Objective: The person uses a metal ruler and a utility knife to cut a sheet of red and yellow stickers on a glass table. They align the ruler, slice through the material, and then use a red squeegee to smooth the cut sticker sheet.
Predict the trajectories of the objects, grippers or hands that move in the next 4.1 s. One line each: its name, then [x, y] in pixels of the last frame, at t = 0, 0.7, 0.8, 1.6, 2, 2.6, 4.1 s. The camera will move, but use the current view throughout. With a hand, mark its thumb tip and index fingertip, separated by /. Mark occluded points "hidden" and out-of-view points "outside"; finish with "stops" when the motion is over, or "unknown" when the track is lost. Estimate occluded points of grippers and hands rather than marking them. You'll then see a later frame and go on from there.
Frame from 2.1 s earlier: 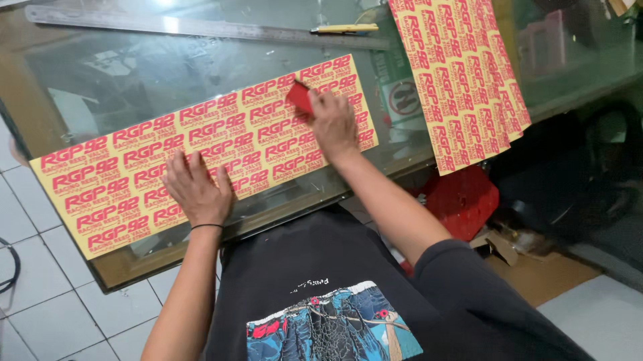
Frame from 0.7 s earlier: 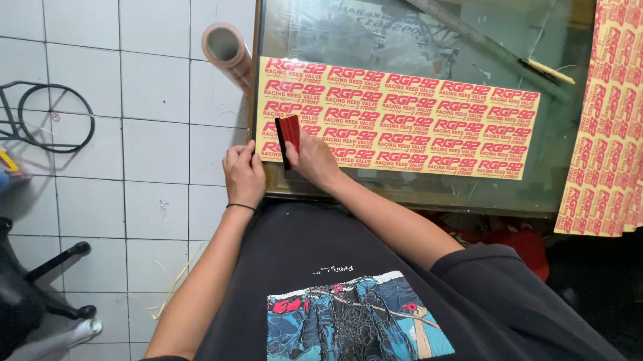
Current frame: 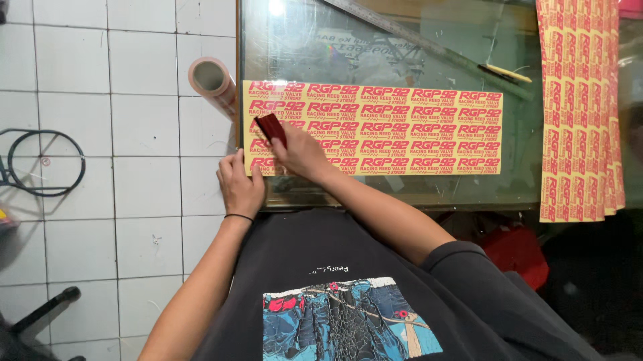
red squeegee with black edge: [270, 128] [252, 89] [261, 50] [289, 45] stops
yellow utility knife: [505, 74] [505, 74] [505, 74] [497, 75] [527, 72] [531, 104] [531, 173]
long metal ruler: [427, 45] [427, 45] [427, 45] [427, 45] [427, 45] [471, 40] [507, 111]
left hand: [257, 165]/[243, 148] [272, 159]/[258, 141] [274, 160]/[260, 141] [281, 157]/[268, 140] [292, 157]/[282, 145] [443, 156]/[444, 143] [520, 136]/[514, 100]
right hand: [272, 141]/[278, 134] [263, 90]/[253, 77] [277, 55]/[265, 41] [502, 84]/[504, 69] [530, 83]/[533, 79] [527, 113]/[533, 111] [508, 178]/[540, 163]

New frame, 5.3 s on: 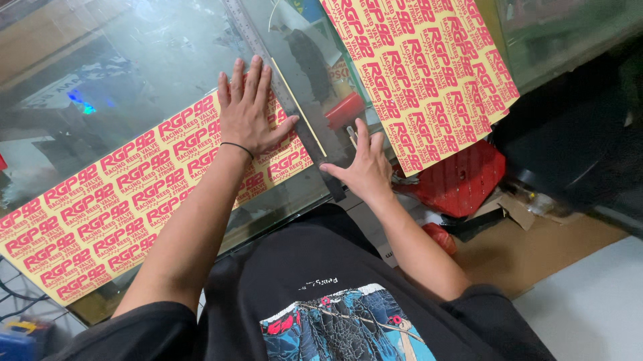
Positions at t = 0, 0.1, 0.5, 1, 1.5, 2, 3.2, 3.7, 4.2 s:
yellow utility knife: [354, 137] [354, 138] [354, 138] [354, 138] [334, 103] [287, 69] [340, 176] [314, 101] [314, 98]
long metal ruler: [275, 80] [275, 81] [275, 81] [275, 80] [271, 68] [264, 52] [274, 62] [258, 76] [249, 67]
left hand: [298, 117]/[269, 64] [299, 118]/[268, 63] [298, 117]/[269, 64] [300, 118]/[269, 63] [306, 135]/[269, 67] [305, 135]/[267, 68] [312, 133]/[272, 61] [306, 162]/[265, 104] [305, 166]/[265, 106]
right hand: [322, 167]/[359, 121] [322, 167]/[359, 121] [322, 166]/[359, 120] [322, 165]/[358, 120] [332, 111]/[334, 93] [292, 80]/[292, 82] [344, 191]/[345, 178] [305, 119]/[318, 110] [317, 114]/[324, 115]

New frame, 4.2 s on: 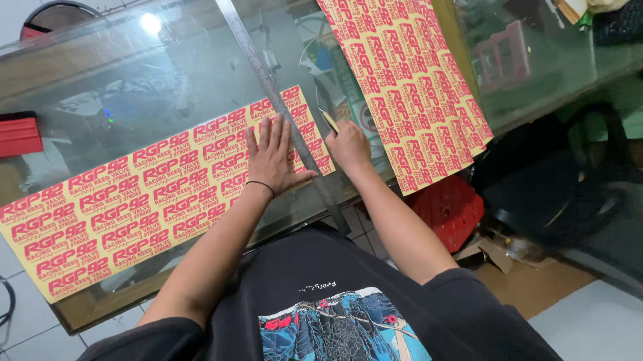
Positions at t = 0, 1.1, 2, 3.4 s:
yellow utility knife: [330, 121] [334, 167] [234, 152] [276, 135]
long metal ruler: [273, 95] [264, 74] [119, 190] [121, 166]
left hand: [318, 176]/[289, 123] [155, 204]/[125, 211] [24, 227]/outside [41, 191]/outside
right hand: [331, 135]/[336, 136] [326, 186]/[335, 181] [239, 157]/[231, 146] [283, 136]/[277, 107]

